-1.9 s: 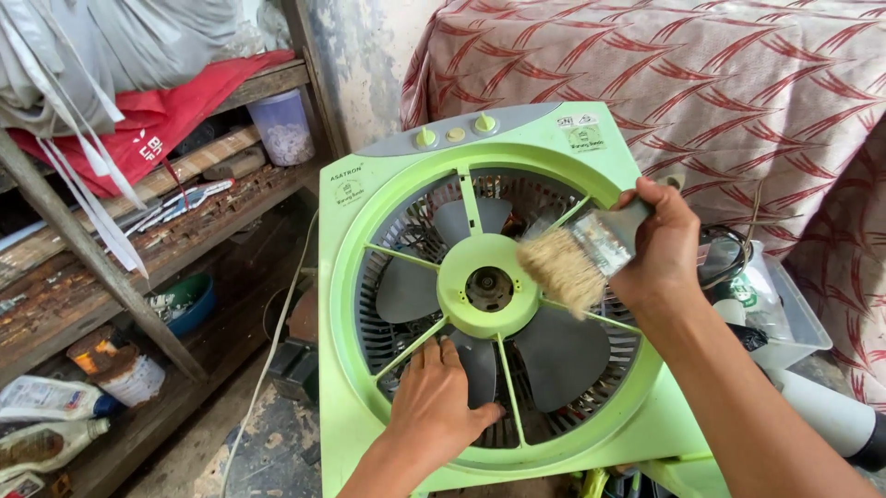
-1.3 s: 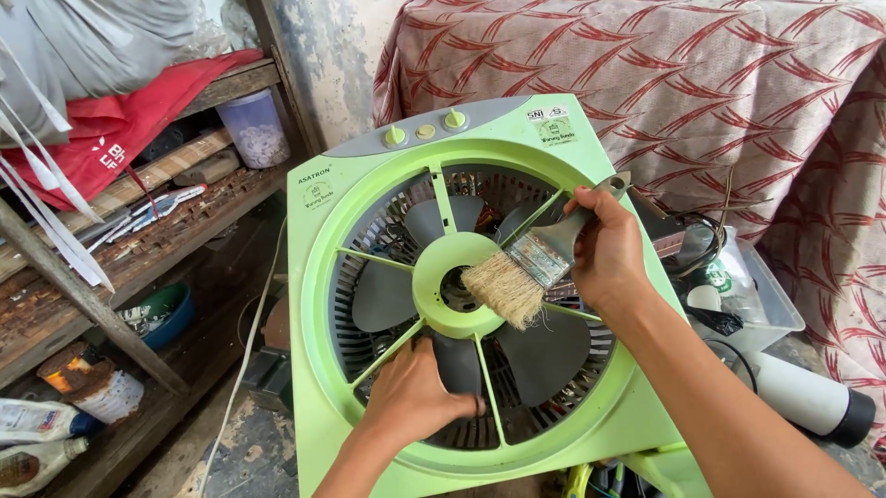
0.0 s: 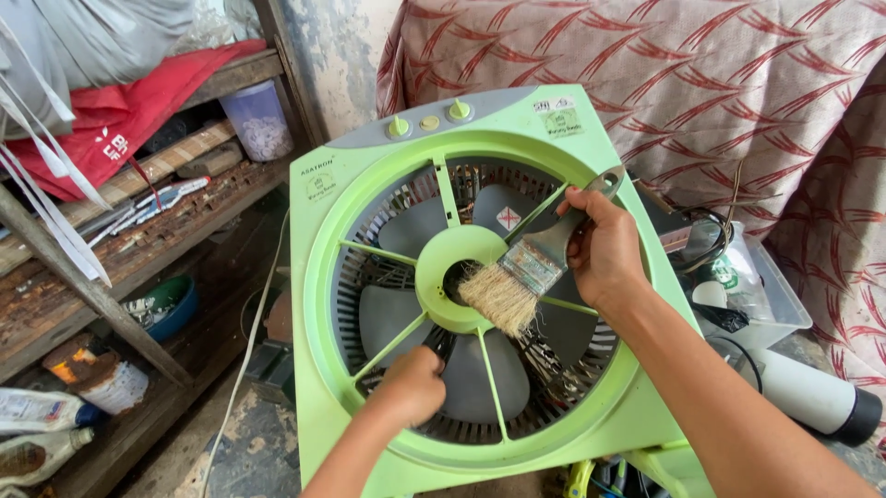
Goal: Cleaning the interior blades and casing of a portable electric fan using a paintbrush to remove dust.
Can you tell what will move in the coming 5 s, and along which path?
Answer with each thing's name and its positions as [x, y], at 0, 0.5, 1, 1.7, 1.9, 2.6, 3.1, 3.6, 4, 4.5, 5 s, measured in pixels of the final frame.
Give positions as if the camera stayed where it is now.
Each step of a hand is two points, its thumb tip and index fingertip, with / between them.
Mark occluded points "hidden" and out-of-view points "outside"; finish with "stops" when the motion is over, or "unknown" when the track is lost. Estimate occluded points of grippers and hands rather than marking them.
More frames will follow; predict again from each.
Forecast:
paintbrush with dark green handle: [540, 255] [543, 253] [556, 248] [596, 198] [542, 231] [545, 231] [533, 248] [560, 220] [561, 222] [578, 214] [542, 243]
left hand: [429, 389]/[436, 382] [448, 362]/[445, 334] [445, 311]/[433, 283] [441, 272]/[410, 252] stops
right hand: [574, 194]/[566, 216] [579, 194]/[569, 215] [599, 178]/[582, 200] [606, 164]/[587, 181] [546, 203]/[540, 209] [545, 213]/[537, 219] [534, 226]/[529, 232] [554, 203]/[548, 205] [550, 209]/[545, 209] [567, 200]/[560, 197] [536, 222]/[534, 216]

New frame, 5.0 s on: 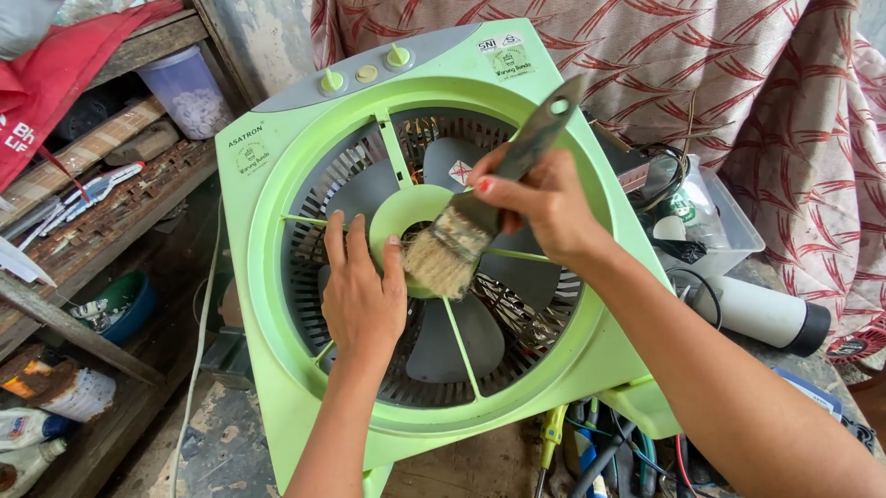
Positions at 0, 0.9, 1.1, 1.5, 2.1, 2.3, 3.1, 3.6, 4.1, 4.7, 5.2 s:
paintbrush with dark green handle: [491, 194] [492, 179] [508, 170] [515, 166] [501, 181] [507, 193] [511, 259] [496, 308] [549, 230] [495, 317] [483, 318]
right hand: [482, 171]/[480, 165] [484, 165]/[481, 168] [498, 158]/[493, 164] [489, 155]/[488, 150] [480, 190]/[477, 183] [485, 198]/[484, 196] [479, 291]/[479, 275] [468, 326]/[514, 319] [512, 248]/[511, 228] [475, 344]/[461, 320] [467, 333]/[458, 306]

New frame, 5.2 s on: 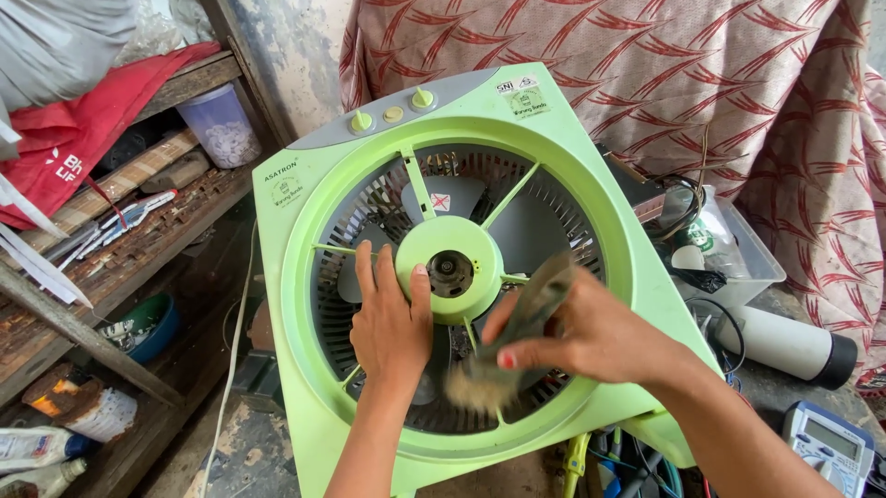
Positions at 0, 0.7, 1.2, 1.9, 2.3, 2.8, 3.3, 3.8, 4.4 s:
paintbrush with dark green handle: [509, 343] [510, 346] [511, 310] [510, 322] [508, 330] [523, 280] [515, 323] [508, 336] [521, 293]
right hand: [495, 357]/[485, 332] [494, 365]/[483, 334] [499, 333]/[490, 303] [492, 343]/[488, 317] [490, 352]/[484, 322] [492, 315]/[494, 293] [498, 371]/[500, 347] [499, 359]/[491, 342] [500, 326]/[497, 304]

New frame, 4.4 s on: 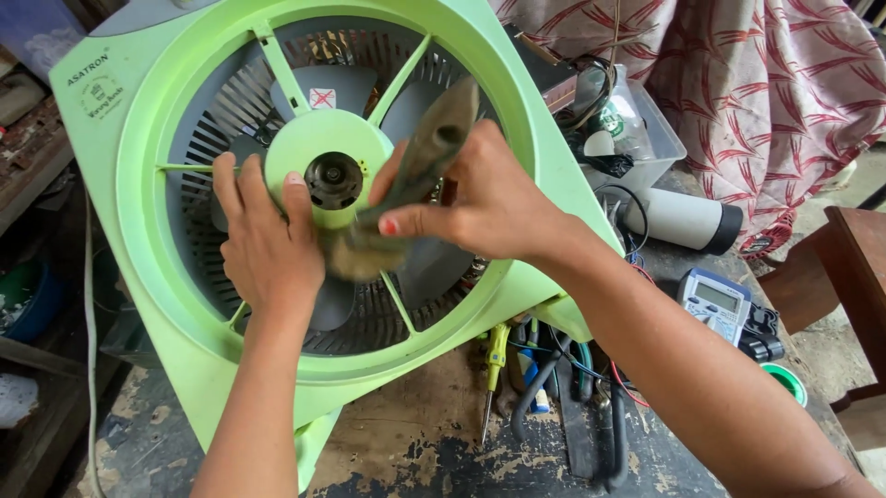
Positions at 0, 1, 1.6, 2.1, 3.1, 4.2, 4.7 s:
paintbrush with dark green handle: [404, 187] [473, 96] [473, 56] [398, 79] [468, 55] [469, 82] [475, 48]
right hand: [382, 228]/[380, 205] [442, 98]/[446, 78] [435, 59]/[443, 44] [378, 73]/[382, 73] [447, 82]/[447, 67] [448, 86]/[463, 89] [455, 81]/[471, 73]

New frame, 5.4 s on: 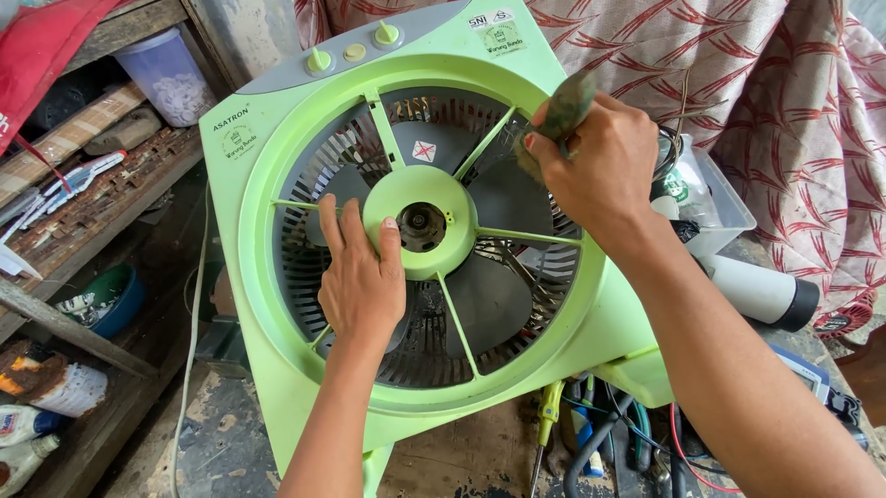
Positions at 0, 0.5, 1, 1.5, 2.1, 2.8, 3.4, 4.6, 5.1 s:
paintbrush with dark green handle: [554, 125] [541, 156] [536, 153] [527, 169] [550, 129] [553, 126] [528, 150] [502, 97] [515, 83]
right hand: [536, 139]/[538, 130] [526, 157]/[548, 176] [511, 166]/[525, 168] [498, 181]/[533, 183] [529, 152]/[536, 140] [535, 144]/[531, 132] [509, 155]/[507, 143] [482, 119]/[482, 104] [498, 96]/[500, 85]

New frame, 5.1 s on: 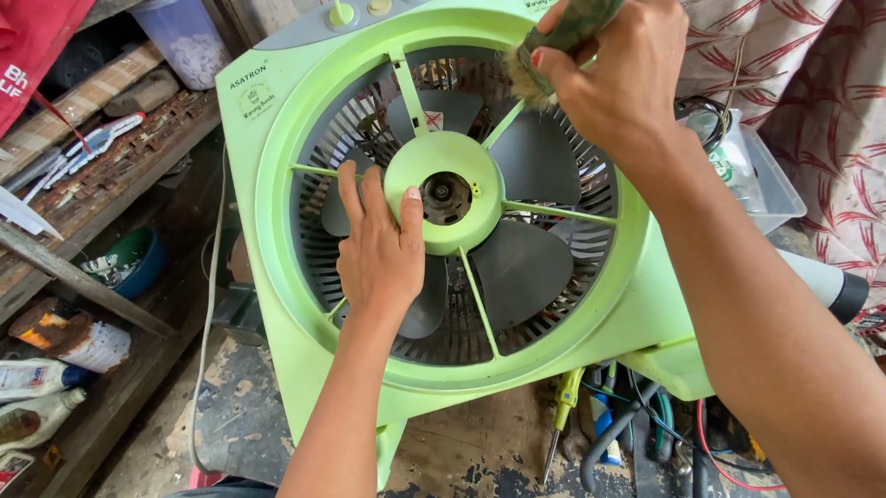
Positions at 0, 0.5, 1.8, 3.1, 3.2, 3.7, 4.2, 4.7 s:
paintbrush with dark green handle: [558, 39] [531, 70] [554, 53] [577, 110] [557, 123] [552, 114] [579, 99] [558, 121]
right hand: [536, 55]/[540, 41] [503, 93]/[507, 82] [525, 75]/[532, 56] [561, 118]/[564, 101] [547, 130]/[550, 113] [531, 130]/[543, 114] [559, 106]/[571, 93] [548, 131]/[561, 109]

